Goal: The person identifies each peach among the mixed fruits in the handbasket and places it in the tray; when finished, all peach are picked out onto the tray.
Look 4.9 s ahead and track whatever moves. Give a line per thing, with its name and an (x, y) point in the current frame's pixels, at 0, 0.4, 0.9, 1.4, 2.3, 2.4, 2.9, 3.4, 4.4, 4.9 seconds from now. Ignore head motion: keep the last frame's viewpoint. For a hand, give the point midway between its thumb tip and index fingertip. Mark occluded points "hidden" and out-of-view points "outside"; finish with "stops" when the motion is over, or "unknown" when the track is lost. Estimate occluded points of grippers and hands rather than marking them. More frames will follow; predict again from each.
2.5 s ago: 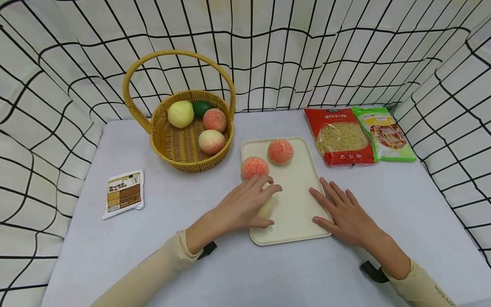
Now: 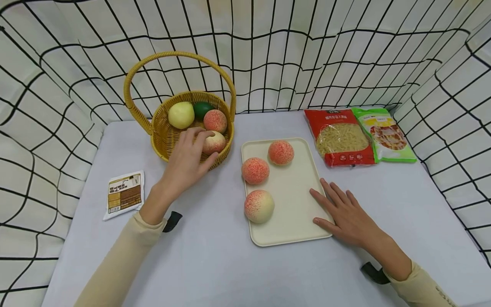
pink and cream peach: (213, 142) (213, 142) (213, 142) (211, 143) (205, 142) (205, 142) (205, 141) (204, 138) (217, 134) (232, 138)
left hand: (206, 145) (202, 142) (204, 142) (208, 146) (203, 143) (203, 143) (202, 142) (202, 139) (216, 135) (231, 140)

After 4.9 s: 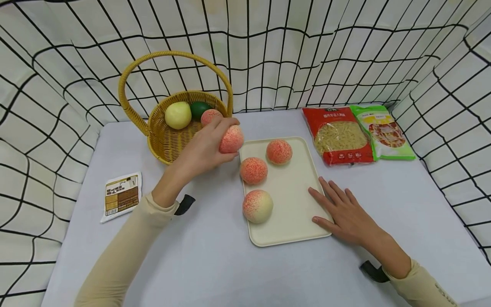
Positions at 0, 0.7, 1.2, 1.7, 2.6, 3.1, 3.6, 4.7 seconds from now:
pink and cream peach: (229, 138) (256, 151) (270, 157) (279, 160) (285, 170) (286, 173) stops
left hand: (229, 140) (254, 152) (267, 158) (277, 163) (282, 172) (282, 176) stops

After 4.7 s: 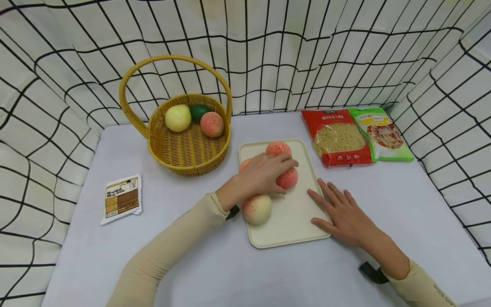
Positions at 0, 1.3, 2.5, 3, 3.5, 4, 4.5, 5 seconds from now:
left hand: (282, 179) (224, 131) (209, 122) (213, 127) (213, 128) (212, 131) (211, 131) (205, 128)

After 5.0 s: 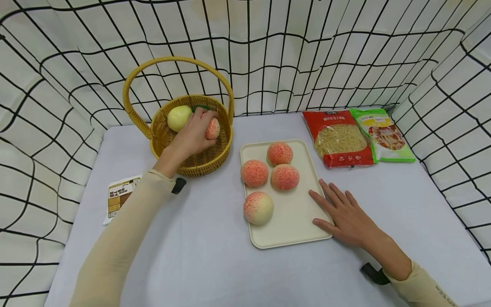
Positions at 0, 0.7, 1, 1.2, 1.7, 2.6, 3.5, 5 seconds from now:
pink speckled peach: (208, 128) (211, 127) (215, 128) (218, 129) (231, 133) (258, 150) (290, 182) (295, 207)
left hand: (207, 129) (211, 129) (215, 129) (219, 130) (233, 136) (258, 155) (289, 187) (293, 209)

